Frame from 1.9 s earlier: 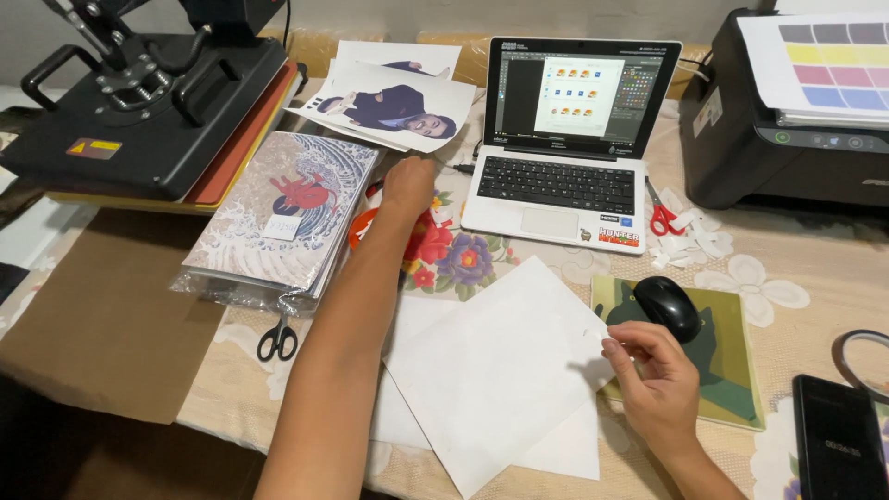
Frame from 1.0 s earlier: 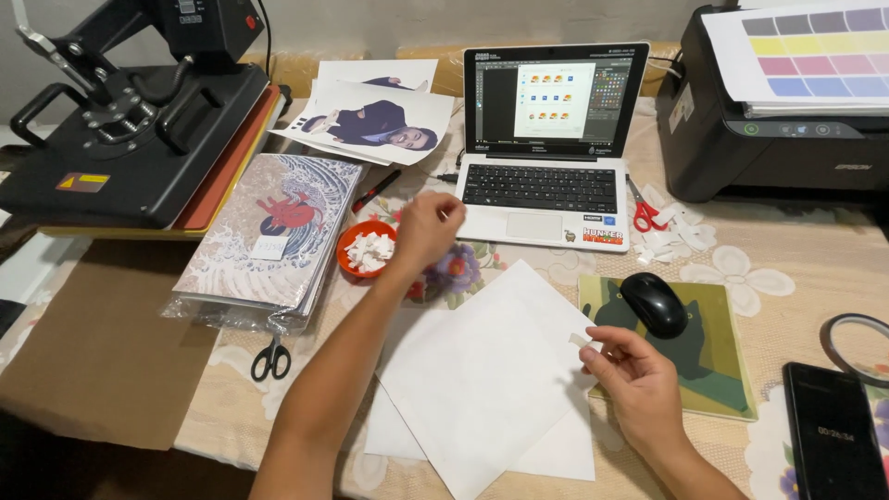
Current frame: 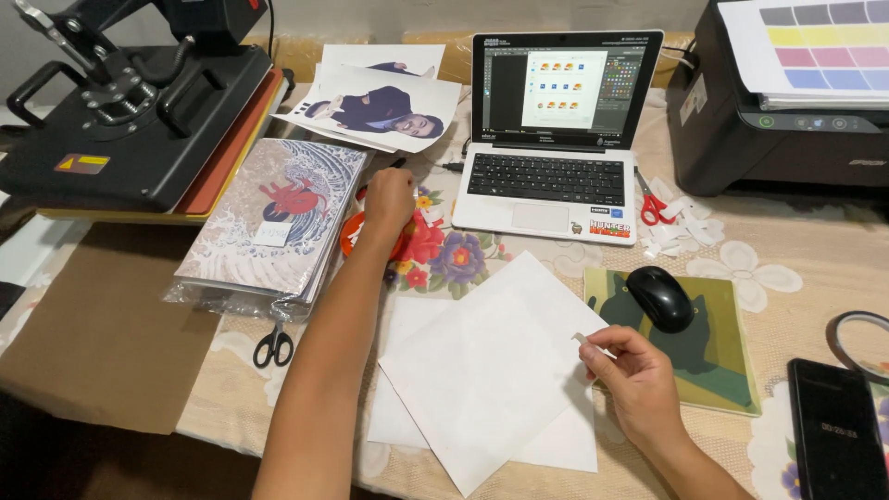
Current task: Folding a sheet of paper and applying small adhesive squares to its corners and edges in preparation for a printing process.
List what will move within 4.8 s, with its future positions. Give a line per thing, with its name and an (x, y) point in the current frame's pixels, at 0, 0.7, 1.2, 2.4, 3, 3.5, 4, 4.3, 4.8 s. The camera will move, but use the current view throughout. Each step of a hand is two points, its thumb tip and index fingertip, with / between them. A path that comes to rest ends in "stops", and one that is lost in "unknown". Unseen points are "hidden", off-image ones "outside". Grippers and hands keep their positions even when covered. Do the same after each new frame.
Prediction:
small white adhesive tape piece: (581, 337) (589, 341) (587, 340) (591, 347) (585, 349) (580, 360) (582, 360) (587, 361) (596, 351)
left hand: (393, 190)/(398, 199) (451, 172)/(449, 171) (575, 337)/(571, 335) (581, 356)/(588, 356) (572, 358)/(583, 357) (581, 369)/(579, 369) (575, 363)/(580, 369) (573, 359)/(579, 368) (573, 351)/(577, 357)
right hand: (586, 352)/(587, 345) (593, 354)/(597, 353) (596, 360)/(605, 357) (593, 362)/(604, 360) (587, 365)/(600, 360) (581, 371)/(591, 363) (581, 371)/(591, 368) (583, 371)/(615, 364) (587, 366)/(619, 348)

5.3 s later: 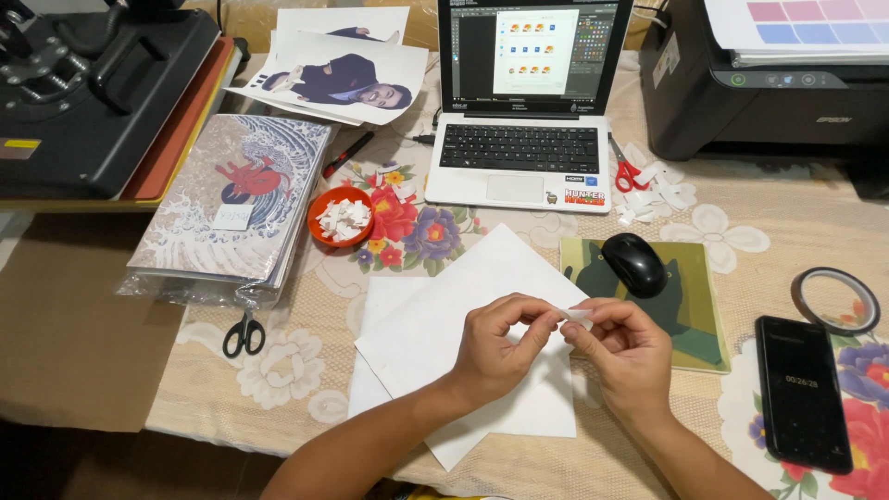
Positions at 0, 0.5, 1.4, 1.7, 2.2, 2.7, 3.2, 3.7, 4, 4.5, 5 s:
small white adhesive tape piece: (574, 315) (567, 313) (551, 322) (555, 319) (549, 319) (555, 323) (563, 322) (569, 329) (561, 331) (559, 316) (556, 316)
left hand: (555, 317)/(556, 320) (558, 320)/(556, 303) (544, 297)/(546, 304) (316, 292)/(325, 296) (184, 360)/(204, 358) (566, 337)/(558, 322) (547, 323)/(547, 329) (554, 326)/(554, 332) (558, 331)/(558, 335) (542, 316)/(542, 321) (541, 314)/(539, 311)
right hand: (568, 333)/(586, 325) (572, 329)/(584, 332) (563, 335)/(572, 335) (568, 332)/(578, 332) (561, 329)/(574, 329) (563, 332)/(575, 332) (564, 328)/(586, 318) (553, 342)/(595, 301) (570, 328)/(598, 304) (564, 332)/(585, 294) (561, 339)/(576, 301)

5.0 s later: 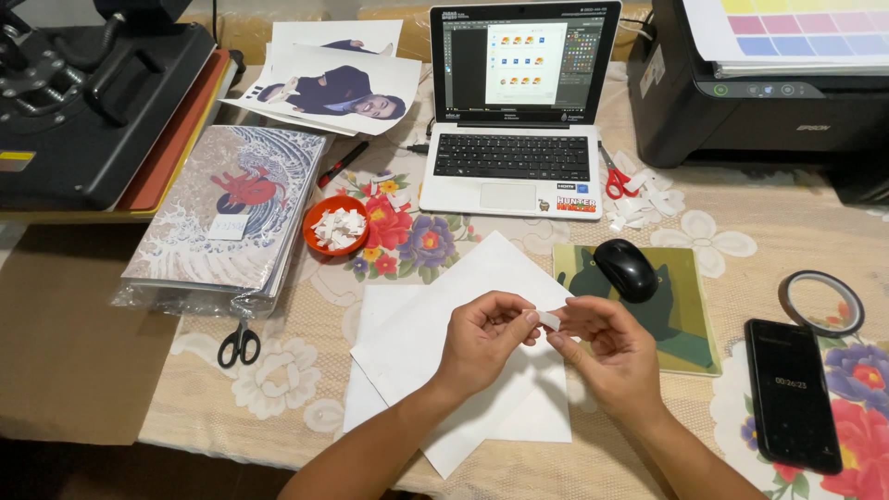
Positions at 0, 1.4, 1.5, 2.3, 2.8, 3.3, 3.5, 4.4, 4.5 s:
left hand: (534, 318)/(532, 315) (540, 328)/(545, 319) (540, 327)/(545, 320) (541, 325)/(544, 316) (546, 327)/(545, 318) (543, 328)/(543, 319) (545, 331)/(545, 323) stops
right hand: (554, 343)/(568, 304) (555, 336)/(565, 318) (555, 338)/(564, 320) (553, 335)/(556, 328) (559, 330)/(561, 326) (547, 337)/(560, 329) (556, 331)/(573, 336) (563, 331)/(593, 328) (566, 329)/(593, 329)

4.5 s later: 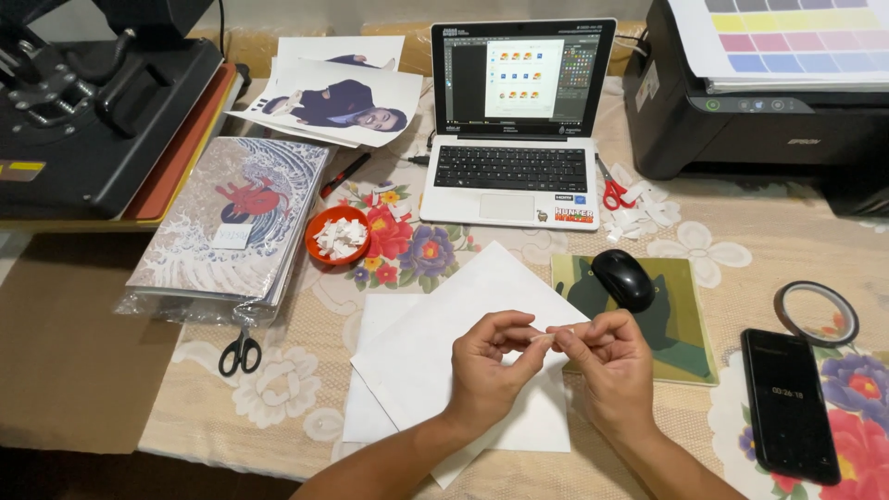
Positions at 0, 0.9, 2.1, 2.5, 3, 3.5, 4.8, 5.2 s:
left hand: (548, 344)/(534, 321) (547, 345)/(523, 315) (547, 343)/(549, 354) (542, 337)/(542, 354) (551, 348)/(549, 359) (548, 348)/(551, 365) (540, 341)/(538, 350) (539, 339)/(538, 349)
right hand: (564, 337)/(590, 337) (559, 343)/(586, 322) (568, 334)/(575, 317) (580, 331)/(570, 297) (564, 340)/(556, 352) (578, 324)/(546, 337) (562, 339)/(556, 341) (578, 323)/(547, 332)

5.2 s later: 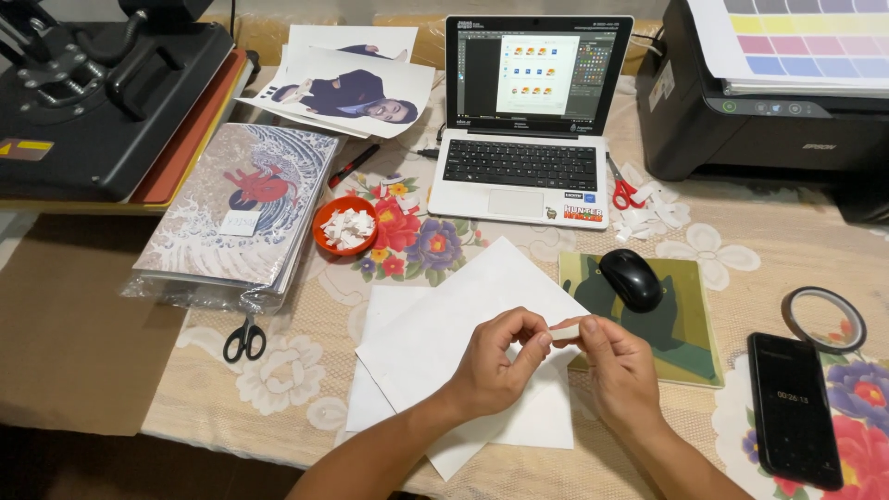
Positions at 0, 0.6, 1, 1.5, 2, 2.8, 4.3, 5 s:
white paper sheet: (472, 356) (472, 356) (472, 356) (460, 357) (455, 361) (474, 352) (473, 319) (472, 319)
left hand: (547, 336)/(546, 345) (347, 230)/(354, 231) (328, 226)/(336, 219) (456, 287)/(442, 264) (468, 302)/(445, 268) (464, 299)/(445, 275) (442, 259)/(421, 230) (445, 257)/(420, 229)
right hand: (587, 321)/(555, 329) (606, 303)/(583, 324) (579, 314)/(573, 305) (581, 311)/(586, 283) (557, 350)/(556, 299) (548, 358)/(575, 284) (557, 343)/(563, 294) (539, 351)/(530, 341)

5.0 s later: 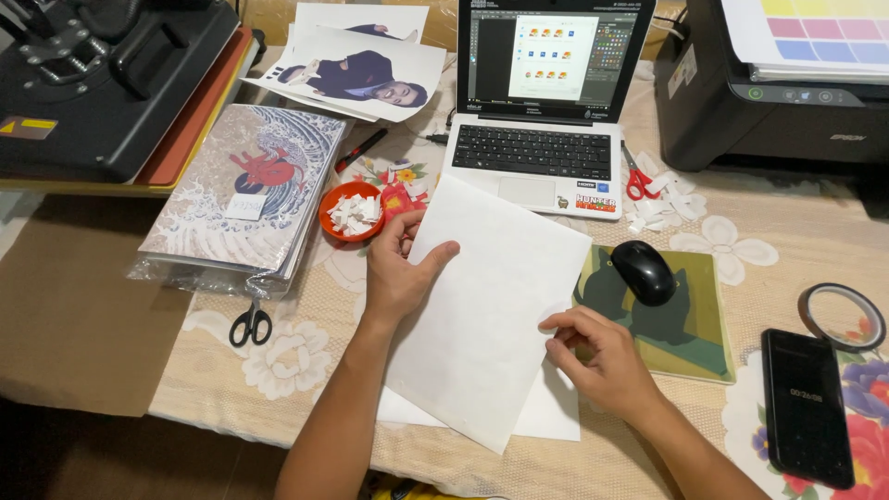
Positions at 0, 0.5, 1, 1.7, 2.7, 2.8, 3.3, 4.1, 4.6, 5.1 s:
right hand: (550, 343)/(540, 333) (552, 343)/(541, 334) (558, 343)/(543, 329) (560, 343)/(545, 329) (581, 346)/(555, 330) (574, 329)/(560, 331) (560, 325)/(555, 331) (567, 319)/(561, 334) (565, 318)/(563, 337) (567, 321)/(567, 343)

